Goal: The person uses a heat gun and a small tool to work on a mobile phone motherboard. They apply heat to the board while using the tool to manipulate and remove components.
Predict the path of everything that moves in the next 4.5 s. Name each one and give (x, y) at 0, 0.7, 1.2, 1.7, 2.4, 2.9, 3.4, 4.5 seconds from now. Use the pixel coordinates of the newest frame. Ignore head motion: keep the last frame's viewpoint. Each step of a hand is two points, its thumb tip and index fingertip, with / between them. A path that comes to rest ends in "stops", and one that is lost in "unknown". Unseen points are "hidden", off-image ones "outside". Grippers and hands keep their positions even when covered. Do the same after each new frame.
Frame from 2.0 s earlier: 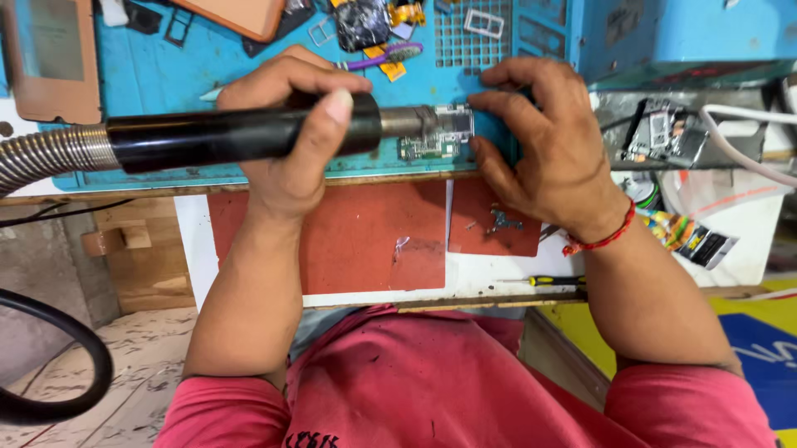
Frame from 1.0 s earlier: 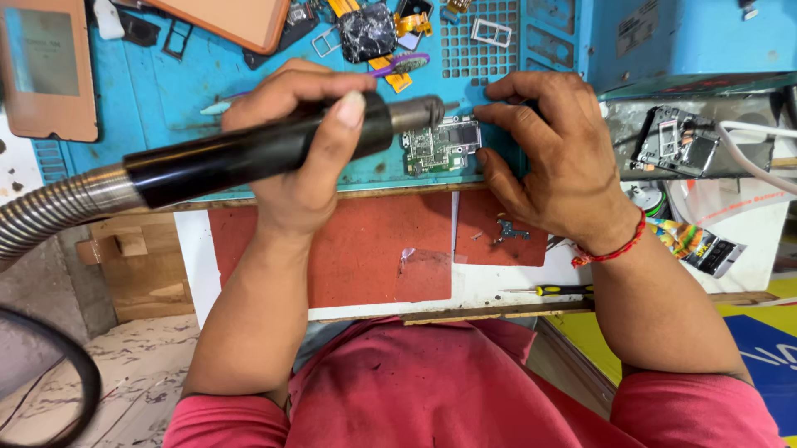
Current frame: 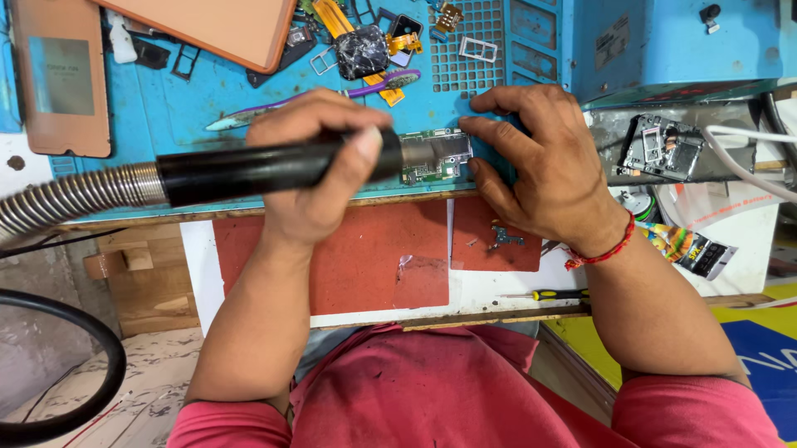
black heat gun with hose: (279, 168) (281, 170) (260, 153) (264, 156) (285, 171) (285, 172) (292, 169) (303, 189)
left hand: (369, 138)/(373, 129) (370, 137)/(373, 121) (358, 121)/(364, 114) (348, 118)/(353, 104) (372, 146)/(375, 131) (372, 144)/(374, 125) (386, 150)/(383, 129) (393, 182)/(392, 155)

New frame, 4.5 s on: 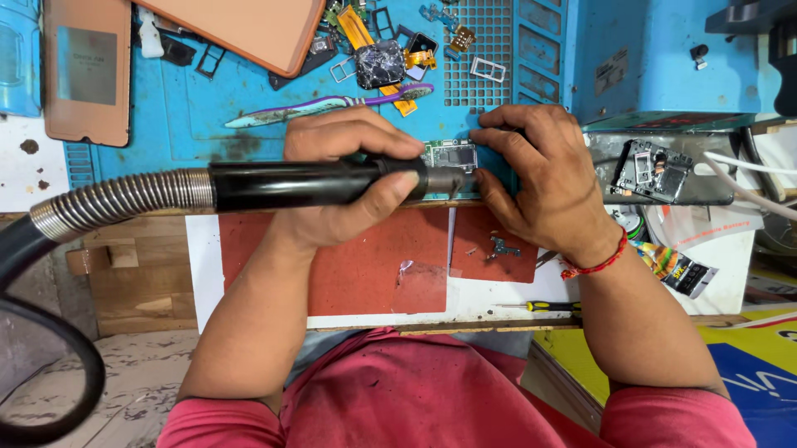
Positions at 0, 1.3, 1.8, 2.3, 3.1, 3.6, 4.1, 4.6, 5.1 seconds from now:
black heat gun with hose: (318, 184) (310, 172) (292, 165) (295, 147) (271, 162) (286, 184) (277, 168) (268, 160) (303, 161)
left hand: (406, 182)/(406, 157) (400, 154)/(396, 131) (381, 140)/(386, 131) (376, 150)/(379, 138) (362, 134)/(362, 131) (380, 181)/(381, 161) (356, 142)/(369, 127) (352, 120)/(358, 114) (380, 140)/(382, 122)

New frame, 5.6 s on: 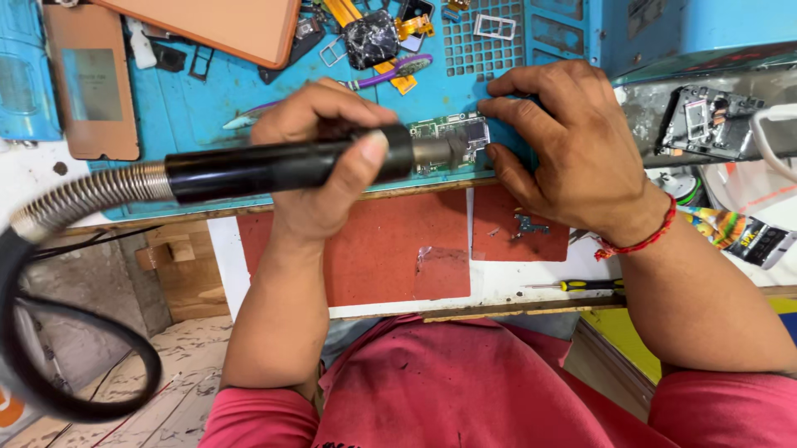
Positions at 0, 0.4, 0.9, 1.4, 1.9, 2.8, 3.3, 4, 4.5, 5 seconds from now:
black heat gun with hose: (289, 165) (287, 156) (292, 177) (274, 181) (275, 160) (272, 168) (265, 159) (272, 151) (272, 159) (290, 167)
left hand: (366, 131)/(361, 121) (375, 121)/(371, 110) (384, 150)/(376, 122) (347, 140)/(351, 120) (360, 122)/(358, 109) (351, 146)/(348, 120) (348, 125)/(346, 101) (354, 114)/(355, 101) (346, 112)/(350, 98) (362, 129)/(365, 111)
right hand: (497, 147)/(487, 104) (492, 145)/(485, 103) (495, 153)/(486, 110) (494, 149)/(485, 104) (501, 148)/(494, 103) (484, 137)/(475, 91) (490, 133)/(486, 86) stops

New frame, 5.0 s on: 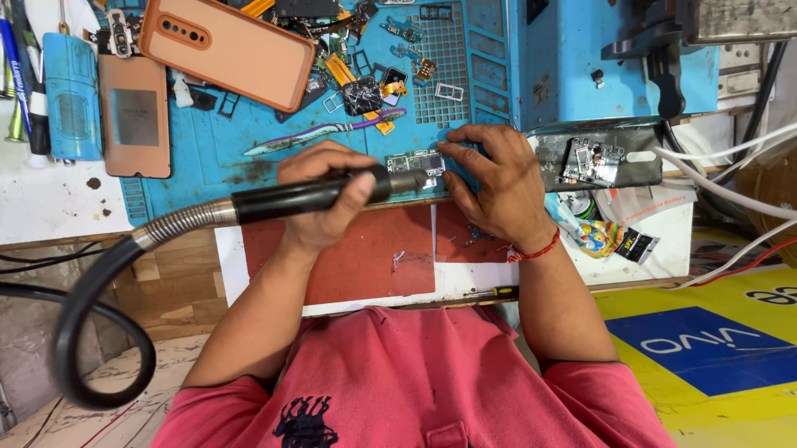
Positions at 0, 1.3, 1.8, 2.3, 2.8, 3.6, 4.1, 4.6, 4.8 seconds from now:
black heat gun with hose: (311, 197) (316, 194) (304, 189) (295, 184) (314, 198) (310, 194) (305, 205) (313, 206) (320, 219)
left hand: (365, 171)/(364, 159) (369, 175)/(365, 160) (363, 166)/(360, 152) (352, 158)/(353, 149) (370, 176)/(366, 161) (365, 173)/(362, 160) (364, 189)/(352, 159) (375, 193)/(361, 164) (380, 210)/(374, 177)

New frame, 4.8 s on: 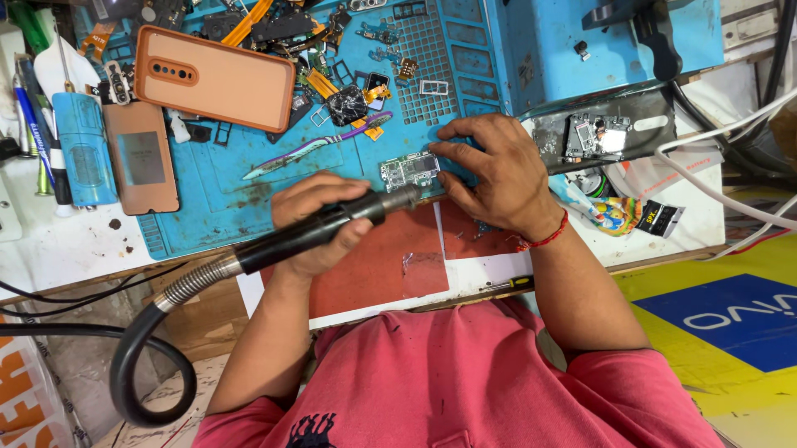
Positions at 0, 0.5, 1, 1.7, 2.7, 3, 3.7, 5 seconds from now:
black heat gun with hose: (310, 233) (300, 233) (288, 222) (292, 226) (295, 226) (281, 229) (276, 233) (256, 239)
left hand: (368, 217)/(360, 185) (357, 214)/(350, 185) (344, 201)/(338, 177) (343, 206)/(345, 186) (352, 204)/(341, 179) (336, 207)/(334, 184) (330, 207)/(328, 187) (303, 205)/(304, 184)
right hand: (444, 176)/(436, 150) (444, 174)/(436, 150) (437, 178)/(428, 148) (440, 183)/(430, 155) (437, 183)/(427, 153) (438, 183)/(426, 155) (436, 192)/(424, 162) (438, 208)/(427, 167)

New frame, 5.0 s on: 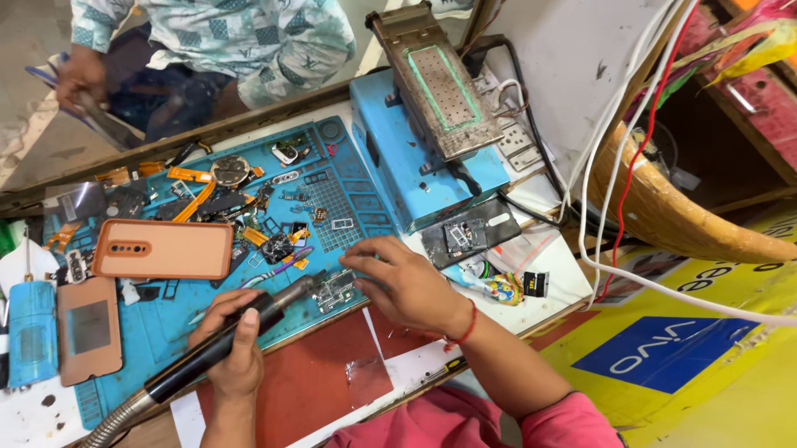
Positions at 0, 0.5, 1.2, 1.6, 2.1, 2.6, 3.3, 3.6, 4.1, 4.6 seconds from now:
black heat gun with hose: (213, 350) (213, 350) (239, 333) (237, 324) (233, 324) (234, 331) (238, 331) (219, 335) (216, 338) (210, 342)
left hand: (253, 312)/(254, 296) (252, 315)/(252, 305) (281, 306)/(279, 292) (279, 294)/(272, 280) (273, 295)/(269, 280) (279, 305)/(277, 290) (279, 303)/(273, 289) (267, 303)/(262, 291) (264, 300)/(260, 291) (251, 318)/(258, 305)

